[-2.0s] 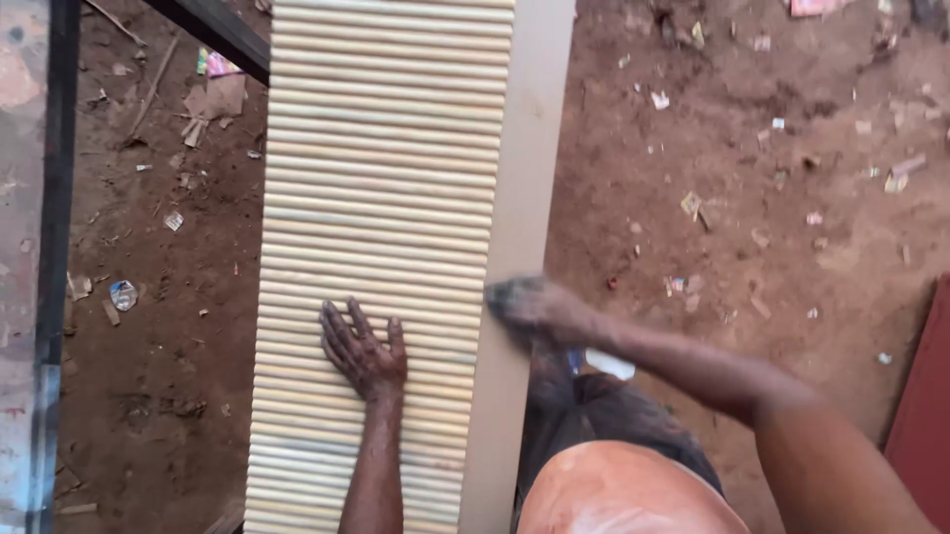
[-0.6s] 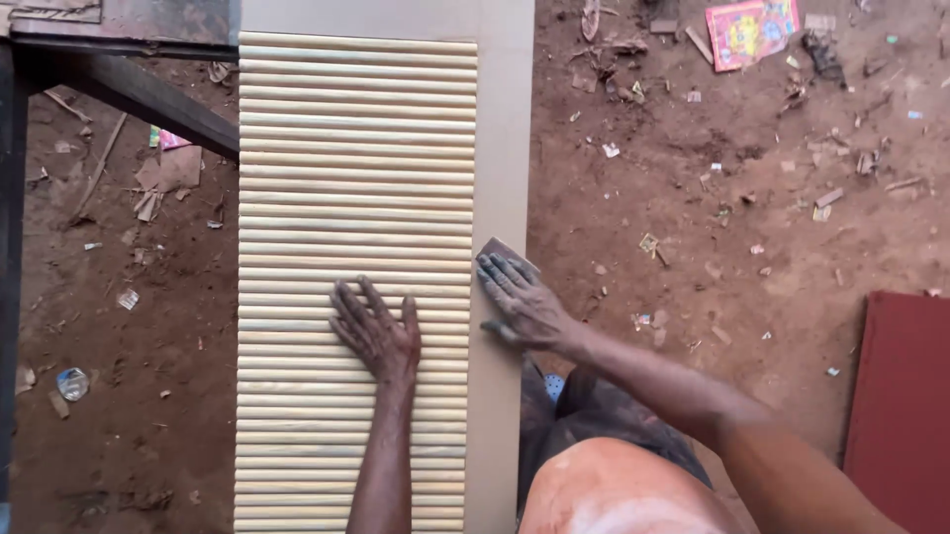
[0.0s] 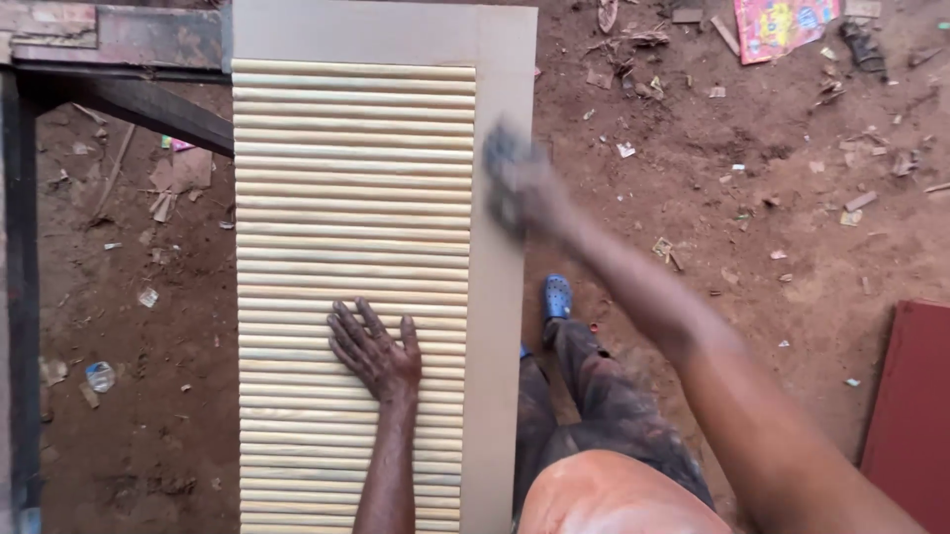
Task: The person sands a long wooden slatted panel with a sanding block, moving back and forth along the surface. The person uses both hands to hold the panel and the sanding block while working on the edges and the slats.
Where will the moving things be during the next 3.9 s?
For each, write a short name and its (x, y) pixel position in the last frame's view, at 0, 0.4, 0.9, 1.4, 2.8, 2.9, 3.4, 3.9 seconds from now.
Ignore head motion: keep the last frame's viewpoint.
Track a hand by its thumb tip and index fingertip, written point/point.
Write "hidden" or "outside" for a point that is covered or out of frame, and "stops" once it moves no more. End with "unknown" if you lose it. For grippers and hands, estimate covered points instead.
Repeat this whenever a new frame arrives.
small dark sanding block: (505, 145) (492, 185) (503, 79) (498, 48) (483, 93) (485, 148) (485, 131) (491, 75)
right hand: (493, 191)/(486, 151) (506, 219)/(480, 191) (491, 126)/(486, 78) (466, 104)/(483, 47) (429, 146)/(472, 90) (440, 199)/(473, 141) (437, 182)/(474, 127) (444, 124)/(473, 67)

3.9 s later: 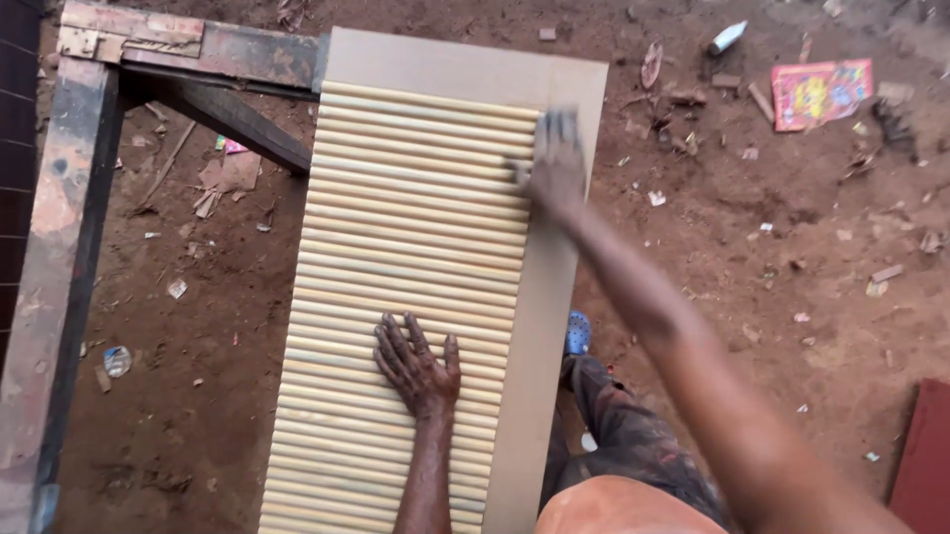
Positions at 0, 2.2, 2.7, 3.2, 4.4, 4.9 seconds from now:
small dark sanding block: (560, 123) (552, 292) (567, 169) (591, 73) (571, 218) (596, 98)
left hand: (450, 336)/(405, 311) (450, 329)/(405, 308) (450, 332)/(406, 311) (450, 333)/(407, 311) (512, 183)/(473, 153) (520, 171)/(481, 141)
right hand: (508, 162)/(543, 114) (558, 279)/(540, 272) (561, 197)/(557, 167) (558, 130)/(571, 88) (557, 200)/(563, 178) (595, 113)/(599, 78)

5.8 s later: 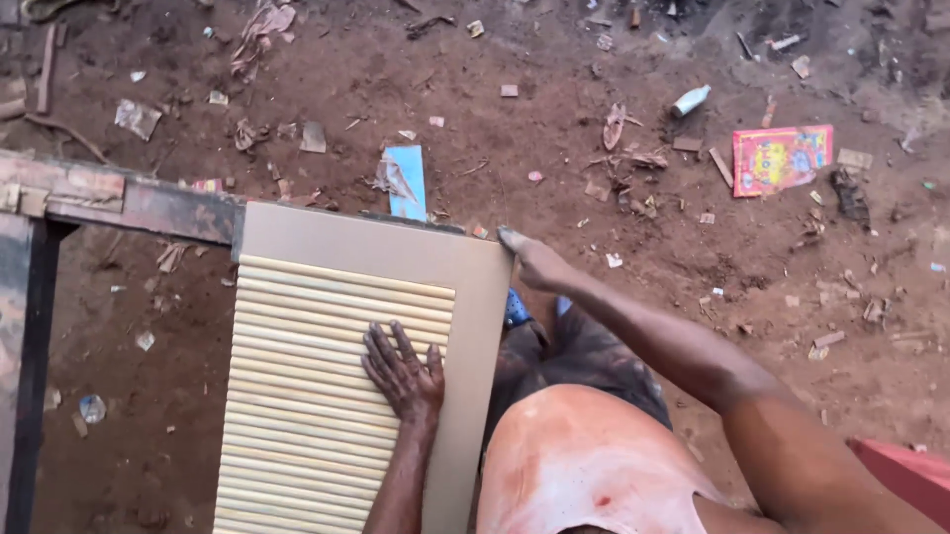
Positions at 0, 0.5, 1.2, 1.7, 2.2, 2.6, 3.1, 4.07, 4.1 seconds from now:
small dark sanding block: (506, 239) (495, 247) (460, 243) (379, 218) (309, 221) (255, 208) (248, 203) (409, 151) (409, 154)
left hand: (433, 351)/(392, 326) (404, 294)/(353, 298) (406, 287)/(356, 292) (409, 286)/(358, 291) (408, 290)/(355, 295) (407, 285)/(356, 291) (412, 287)/(361, 290) (361, 278)/(319, 307) (363, 279)/(320, 307)
right hand: (514, 254)/(494, 239) (518, 271)/(494, 245) (485, 268)/(451, 239) (417, 255)/(384, 230) (361, 246)/(319, 230) (303, 238)/(260, 220) (278, 227)/(260, 199) (410, 167)/(400, 158) (408, 169)/(397, 160)

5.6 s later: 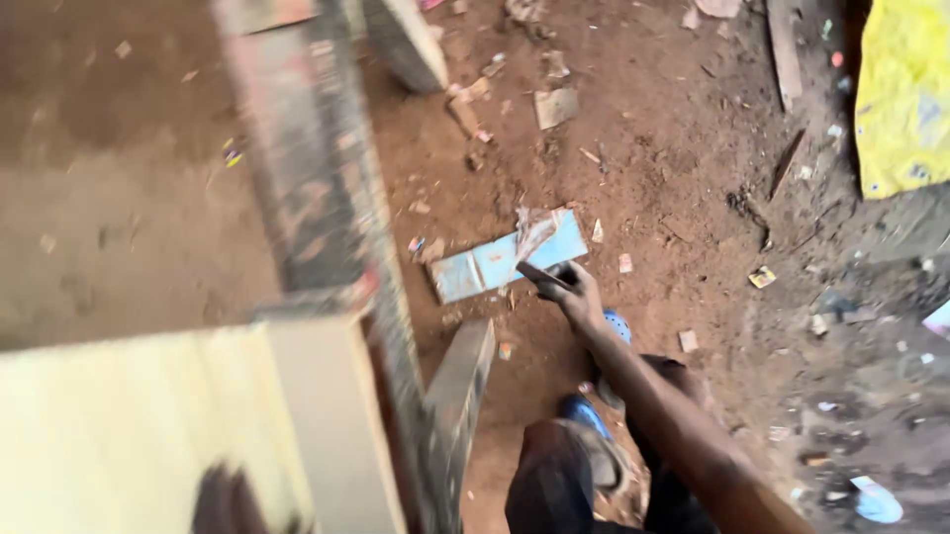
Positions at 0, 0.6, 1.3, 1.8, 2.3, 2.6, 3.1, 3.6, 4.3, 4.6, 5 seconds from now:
small dark sanding block: (543, 276) (401, 488) (412, 516) outside outside outside outside outside (355, 473) (384, 509) (393, 453)
left hand: (311, 508)/(249, 461) (305, 510)/(241, 470) (307, 518)/(243, 482) (301, 518)/(236, 485) (306, 505)/(239, 475) (304, 514)/(238, 484) (300, 521)/(235, 489) (293, 519)/(232, 488) outside/(225, 524) outside outside
right hand: (539, 281)/(546, 280) outside/(403, 494) (393, 521)/(388, 476) outside/(384, 529) outside outside outside outside (388, 524)/(340, 492) outside/(371, 524) (423, 463)/(370, 457)

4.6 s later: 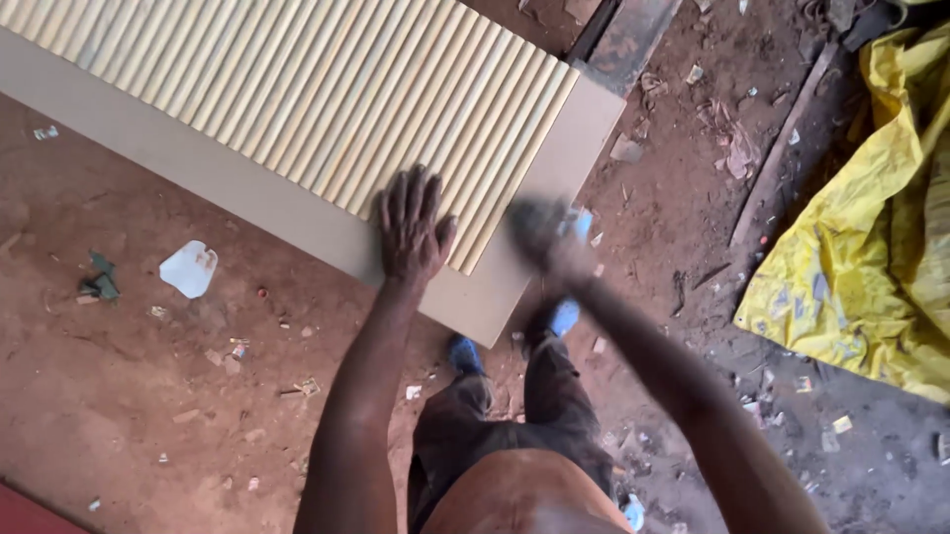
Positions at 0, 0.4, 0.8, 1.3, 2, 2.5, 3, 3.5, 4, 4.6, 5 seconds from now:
small dark sanding block: (531, 220) (544, 202) (538, 205) (604, 102) (501, 272) (507, 228) (526, 174) (459, 236) (428, 244) stops
left hand: (455, 219)/(435, 175) (457, 220)/(436, 177) (455, 217)/(436, 174) (452, 223)/(434, 177) (452, 219)/(432, 175) (451, 216)/(428, 174) (443, 214)/(407, 178) (402, 196)/(349, 185) (358, 246)/(321, 254) (349, 251)/(326, 252) (354, 253)/(332, 257)
right hand: (531, 265)/(515, 224) (551, 221)/(532, 194) (537, 221)/(526, 188) (579, 150)/(577, 114) (513, 271)/(497, 247) (515, 242)/(496, 213) (538, 179)/(525, 152) (458, 266)/(437, 234) (434, 280)/(413, 247) (412, 264)/(393, 236) (413, 263)/(400, 235)

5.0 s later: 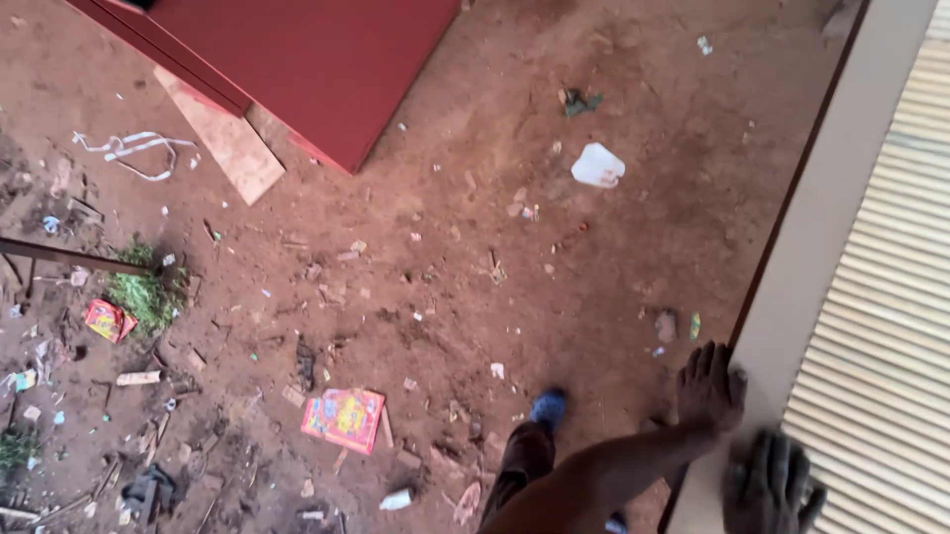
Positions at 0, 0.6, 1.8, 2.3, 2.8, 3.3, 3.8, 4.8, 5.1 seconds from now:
small dark sanding block: (769, 460) (802, 352) (806, 365) (782, 420) (752, 459) (748, 398) (796, 372) (747, 418) (764, 335)
left hand: (739, 373)/(718, 343) (737, 372)/(713, 335) (749, 366)/(725, 330) (744, 364)/(717, 328) (751, 470)/(754, 429) (758, 425)/(777, 396) (814, 410)/(817, 371) (763, 428)/(750, 417) (770, 355)/(759, 341)
right hand: (742, 438)/(773, 423) (771, 360)/(798, 337) (776, 345)/(809, 321) (752, 426)/(779, 393) (764, 489)/(778, 467) (882, 462)/(940, 446) (889, 473)/(944, 455) stops

